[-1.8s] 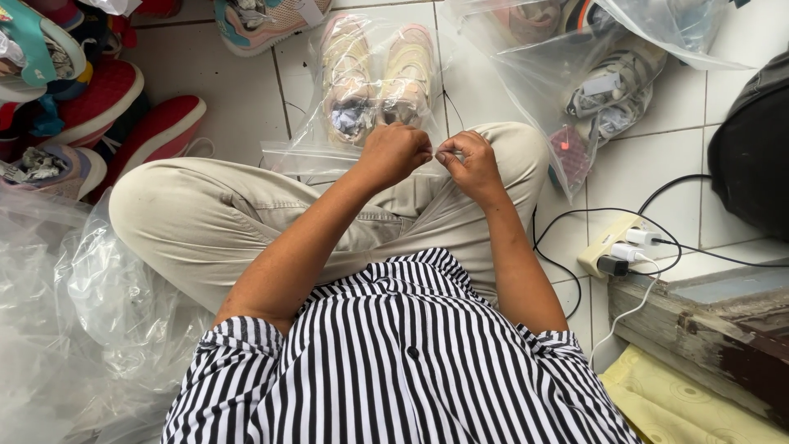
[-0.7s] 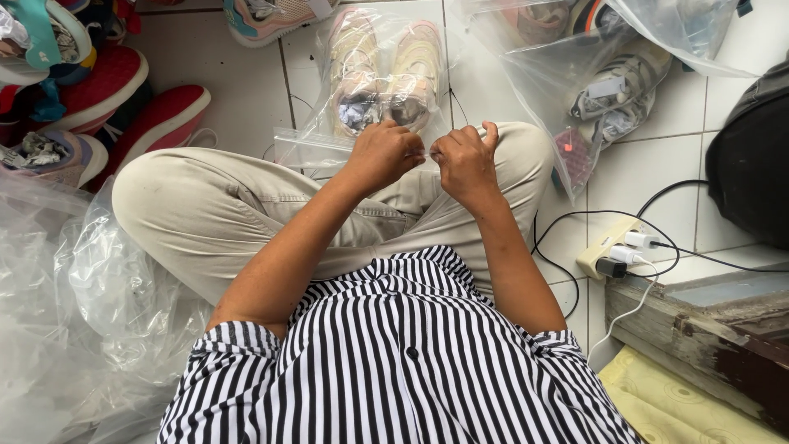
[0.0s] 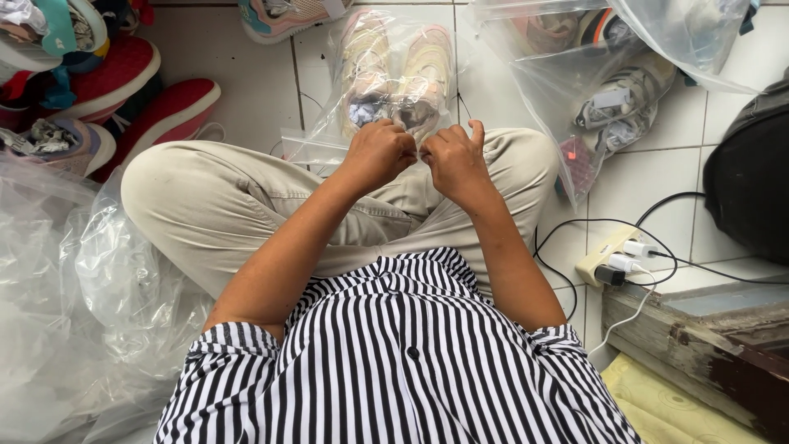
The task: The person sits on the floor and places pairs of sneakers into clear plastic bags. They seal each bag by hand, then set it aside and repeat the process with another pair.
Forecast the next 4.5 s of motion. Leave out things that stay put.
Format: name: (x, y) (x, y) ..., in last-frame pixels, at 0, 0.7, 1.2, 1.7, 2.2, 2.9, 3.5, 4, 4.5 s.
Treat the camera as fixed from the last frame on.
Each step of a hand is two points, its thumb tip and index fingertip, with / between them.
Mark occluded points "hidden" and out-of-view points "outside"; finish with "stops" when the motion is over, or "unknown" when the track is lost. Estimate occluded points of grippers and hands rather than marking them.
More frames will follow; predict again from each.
left hand: (411, 161)/(407, 158) (395, 162)/(390, 155) (397, 160)/(394, 157) (385, 159)/(382, 152) (382, 159)/(379, 158) (366, 157)/(362, 151) (367, 159)/(364, 156) (362, 161)/(361, 154) (350, 159)/(347, 157)
right hand: (428, 156)/(427, 155) (428, 160)/(427, 154) (410, 154)/(410, 155) (417, 153)/(417, 152) (396, 155)/(396, 154) (396, 157)/(394, 151) (377, 154)/(382, 154) (381, 151)/(385, 153) (365, 154)/(365, 152)

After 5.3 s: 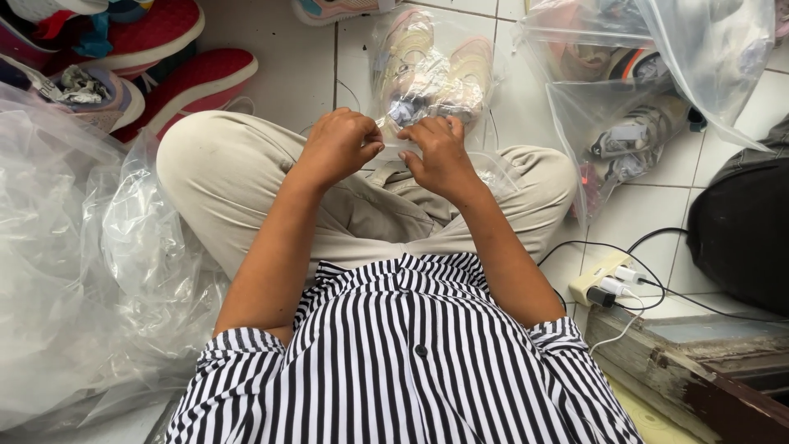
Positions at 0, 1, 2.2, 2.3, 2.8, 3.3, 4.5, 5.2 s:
left hand: (378, 147)/(374, 143) (377, 148)/(375, 144) (373, 144)/(370, 139) (372, 144)/(369, 139) (373, 144)/(370, 139) (361, 139)/(356, 134) (357, 131)/(350, 135) (368, 118)/(353, 127)
right hand: (401, 153)/(401, 140) (389, 146)/(392, 145) (394, 146)/(395, 137) (389, 149)/(389, 134) (383, 141)/(386, 141) (382, 144)/(382, 135) (368, 140)/(370, 133) (373, 133)/(378, 132)

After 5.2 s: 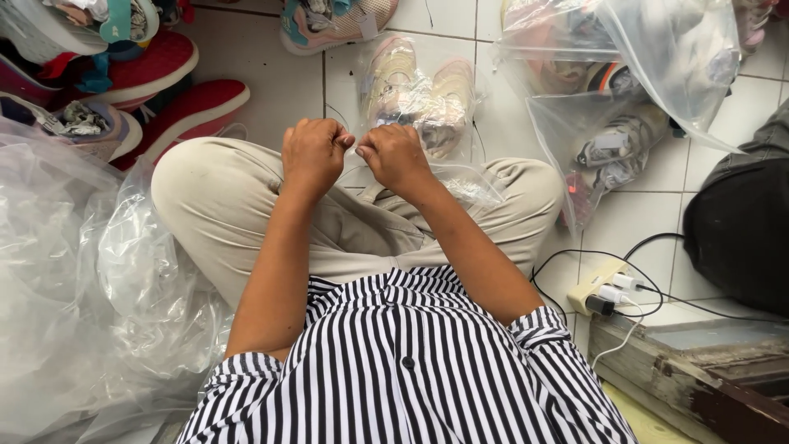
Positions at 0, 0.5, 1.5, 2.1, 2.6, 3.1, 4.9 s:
clear plastic bag with cream and pink sneakers: (417, 106) (424, 108) (432, 119) (433, 118) (423, 113) (454, 23) outside
left hand: (354, 136)/(341, 145) (345, 122)/(331, 135) (336, 114)/(323, 128) (340, 130)/(331, 154) (402, 141)/(362, 131) (417, 96)/(393, 65) outside
right hand: (360, 150)/(365, 149) (394, 159)/(405, 159) (489, 209)/(497, 210) (490, 215)/(505, 222) (416, 158)/(455, 127) (485, 110)/(501, 51) outside

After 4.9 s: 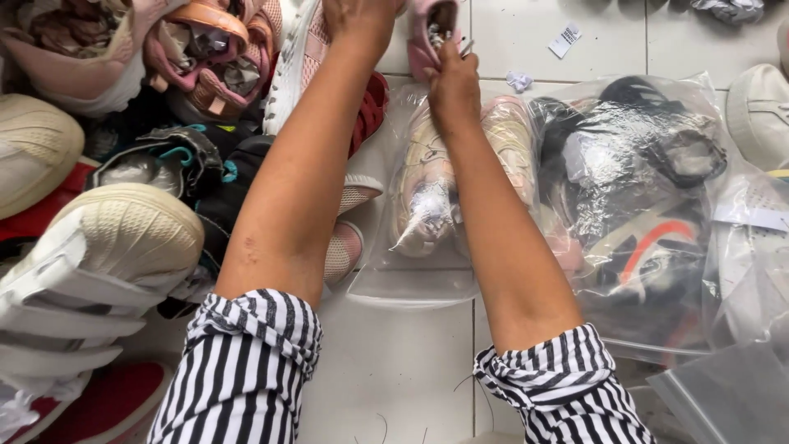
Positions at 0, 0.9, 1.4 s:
pink mesh slip-on shoe: hidden (393, 407) (354, 373)
pink mesh slip-on shoe: (433, 30) (479, 374) (412, 362)
left hand: (389, 5)/(386, 9) outside (373, 437)/(351, 432)
right hand: (437, 69)/(435, 62) (426, 429)/(447, 439) (395, 403)/(414, 402)

